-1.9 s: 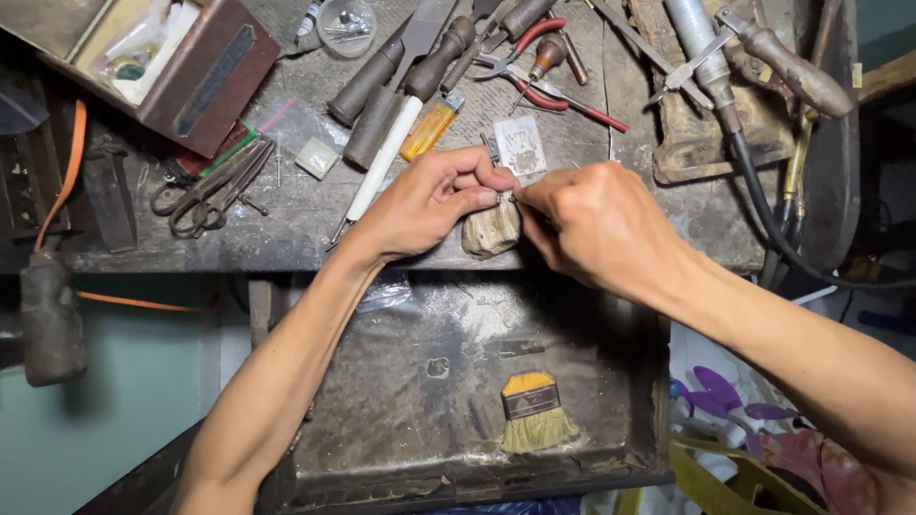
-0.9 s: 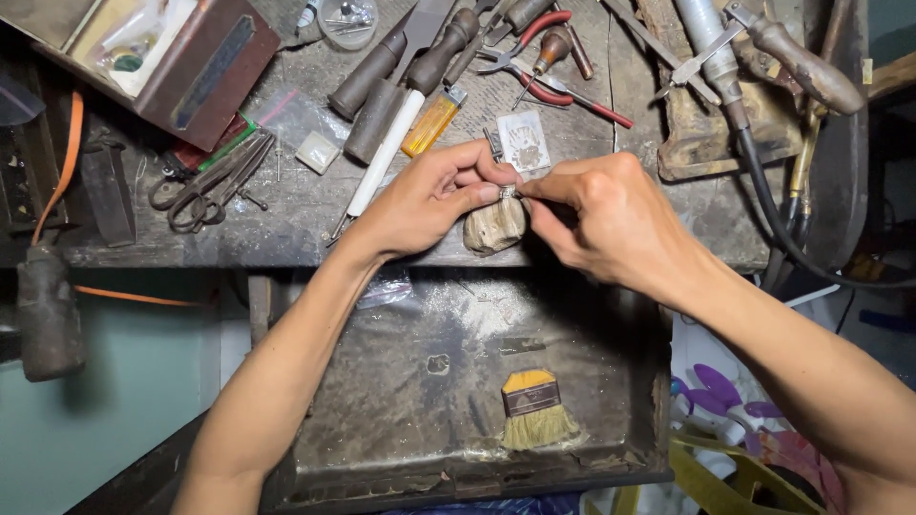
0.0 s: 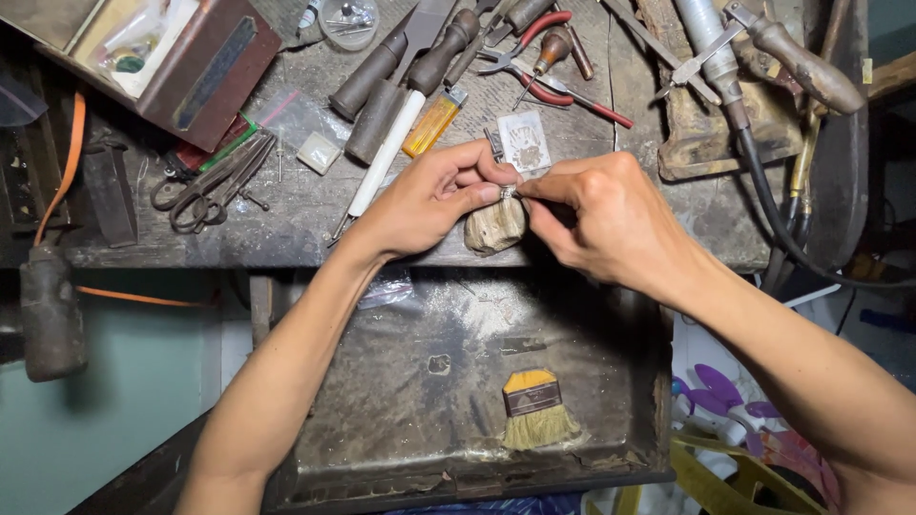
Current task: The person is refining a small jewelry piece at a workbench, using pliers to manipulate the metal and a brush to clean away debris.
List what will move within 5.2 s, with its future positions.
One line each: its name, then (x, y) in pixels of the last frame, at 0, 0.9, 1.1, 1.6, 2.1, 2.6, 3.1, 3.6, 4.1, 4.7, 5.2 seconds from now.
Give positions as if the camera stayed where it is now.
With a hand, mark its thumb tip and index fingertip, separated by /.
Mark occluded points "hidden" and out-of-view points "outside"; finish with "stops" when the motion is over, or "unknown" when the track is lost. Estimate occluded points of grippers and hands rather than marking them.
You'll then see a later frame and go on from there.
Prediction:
right hand: (537, 207)/(525, 205) (535, 208)/(535, 218) (535, 210)/(543, 226) (534, 206)/(526, 206) (535, 205)/(518, 199) (531, 202)/(514, 199) (540, 214)/(538, 216) (537, 216)/(553, 228) (532, 212)/(544, 224) (532, 209)/(534, 217) (538, 212)/(536, 203)

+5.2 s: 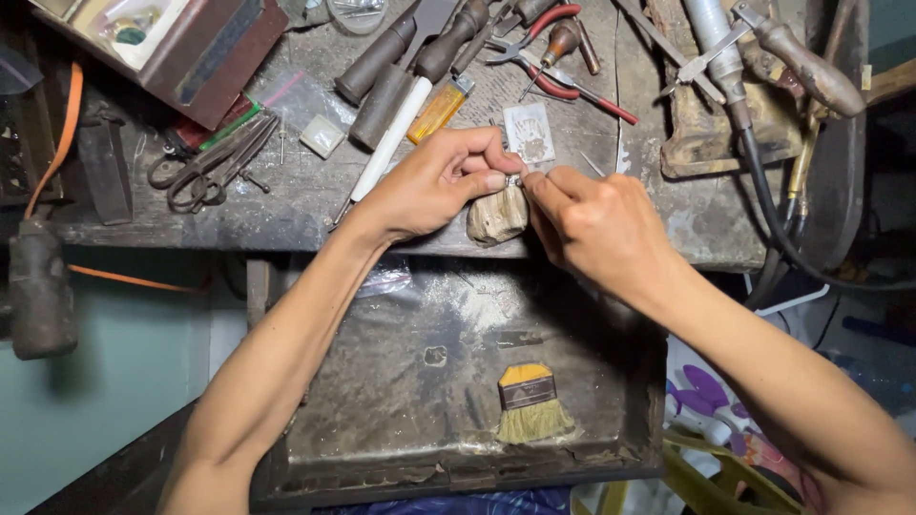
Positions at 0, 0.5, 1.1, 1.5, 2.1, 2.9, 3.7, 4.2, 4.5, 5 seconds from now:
right hand: (542, 205)/(540, 195) (545, 202)/(537, 185) (552, 207)/(536, 187) (544, 204)/(529, 187) (542, 206)/(525, 190) (542, 203)/(524, 185) (543, 205)/(523, 185) (545, 209)/(524, 190) (545, 206)/(524, 187) (537, 206)/(526, 198)

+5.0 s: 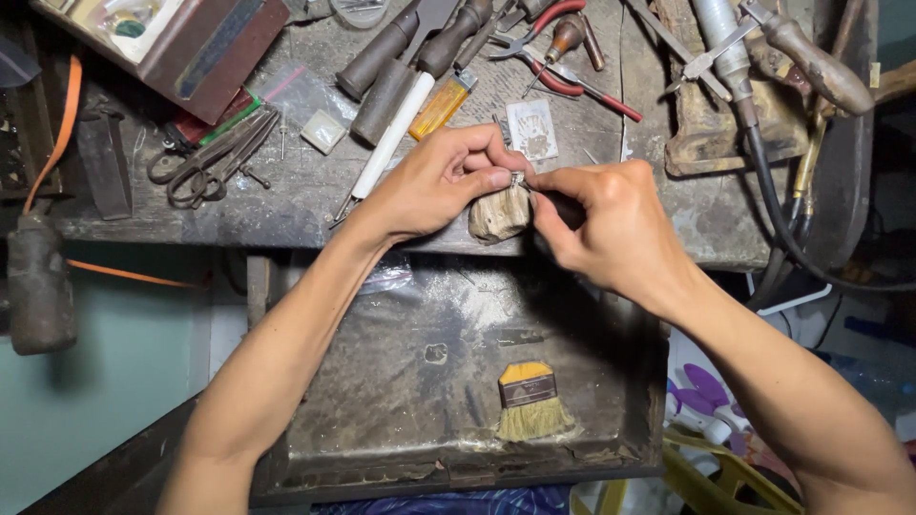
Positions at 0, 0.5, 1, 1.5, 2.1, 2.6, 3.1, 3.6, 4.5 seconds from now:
left hand: (511, 178)/(518, 173) (509, 179)/(518, 170) (510, 178)/(517, 170) (510, 175)/(527, 166) (519, 183)/(529, 135) (516, 184)/(525, 174) stops
right hand: (540, 203)/(528, 195) (543, 199)/(526, 192) (540, 201)/(521, 190) (544, 197)/(528, 180) (548, 189)/(532, 175) (556, 198)/(543, 188) stops

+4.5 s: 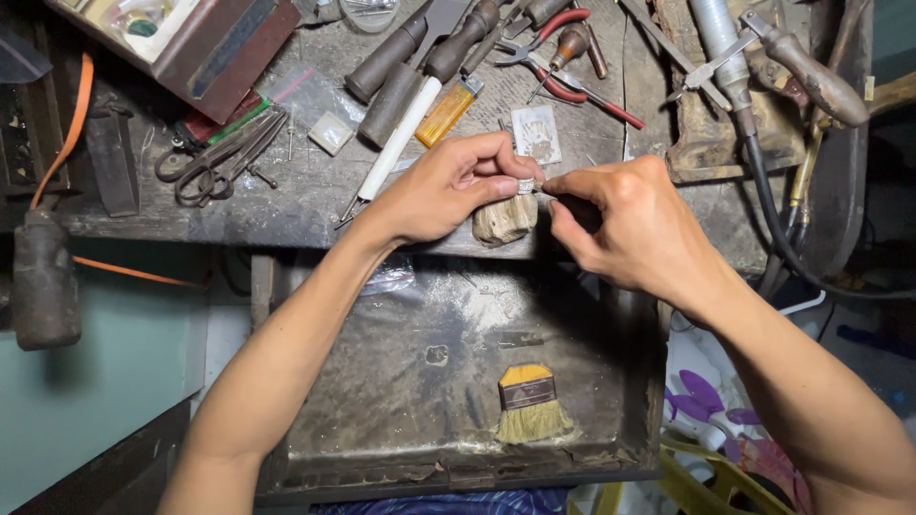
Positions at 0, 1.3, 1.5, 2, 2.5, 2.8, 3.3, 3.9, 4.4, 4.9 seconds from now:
right hand: (556, 204)/(550, 197) (560, 210)/(551, 205) (559, 208)/(550, 200) (560, 211)/(554, 205) (561, 218)/(572, 216) (560, 224)/(570, 216) (555, 206)/(560, 209) (559, 214)/(577, 220) (555, 206)/(555, 213) (554, 201)/(546, 199)

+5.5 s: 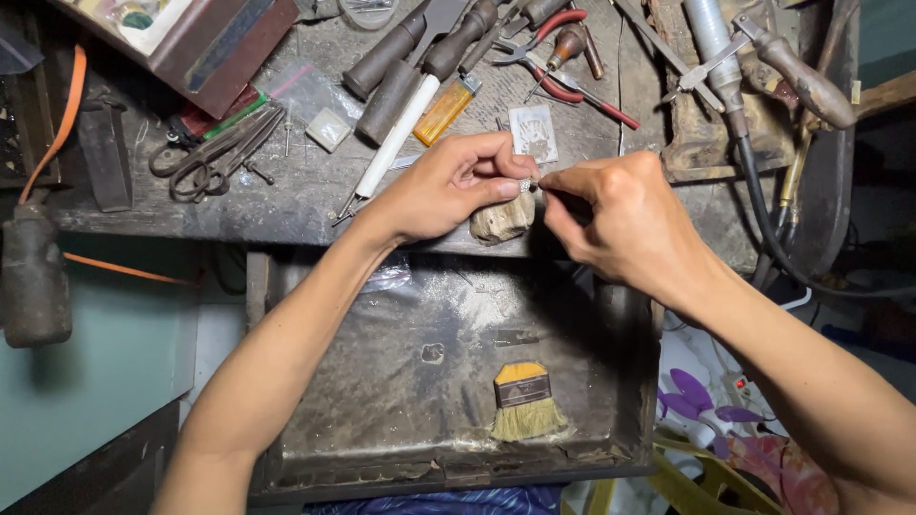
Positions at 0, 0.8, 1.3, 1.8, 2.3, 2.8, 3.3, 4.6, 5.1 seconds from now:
dark-handled graver tool: (570, 203) (566, 200) (563, 203) (559, 207) (536, 190) hidden hidden (569, 219) (570, 219)
right hand: (552, 201)/(540, 194) (551, 203)/(556, 210) (555, 206)/(556, 215) (559, 202)/(565, 206) (557, 200)/(567, 203) (560, 202)/(567, 197) (549, 197)/(563, 211) (543, 209)/(534, 194) (546, 206)/(538, 196)

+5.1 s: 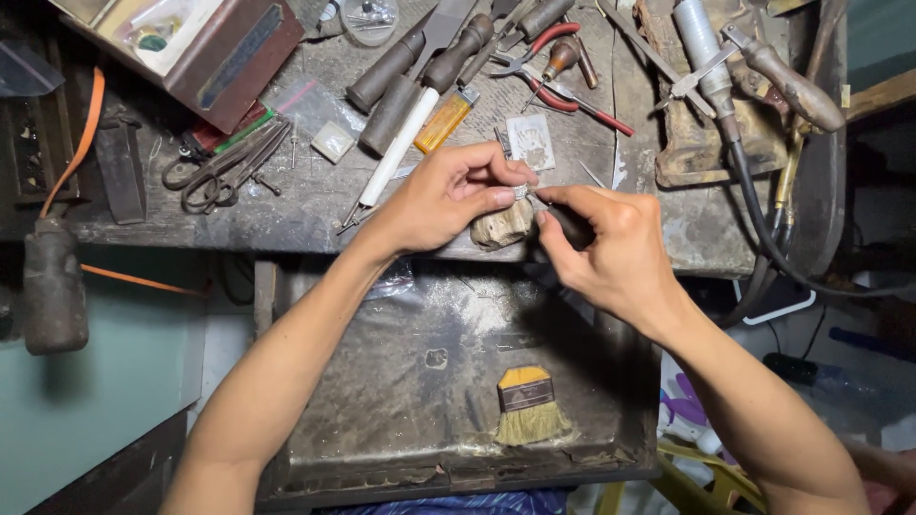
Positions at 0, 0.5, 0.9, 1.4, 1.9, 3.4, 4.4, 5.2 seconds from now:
dark-handled graver tool: (570, 223) (569, 222) (569, 221) (568, 220) (562, 218) (542, 211) (558, 206) (558, 201)
right hand: (546, 211)/(539, 202) (545, 209)/(537, 200) (543, 209)/(537, 202) (543, 209)/(537, 202) (547, 216)/(542, 210) (544, 212)/(549, 215) (547, 216)/(558, 222) (547, 214)/(566, 226)

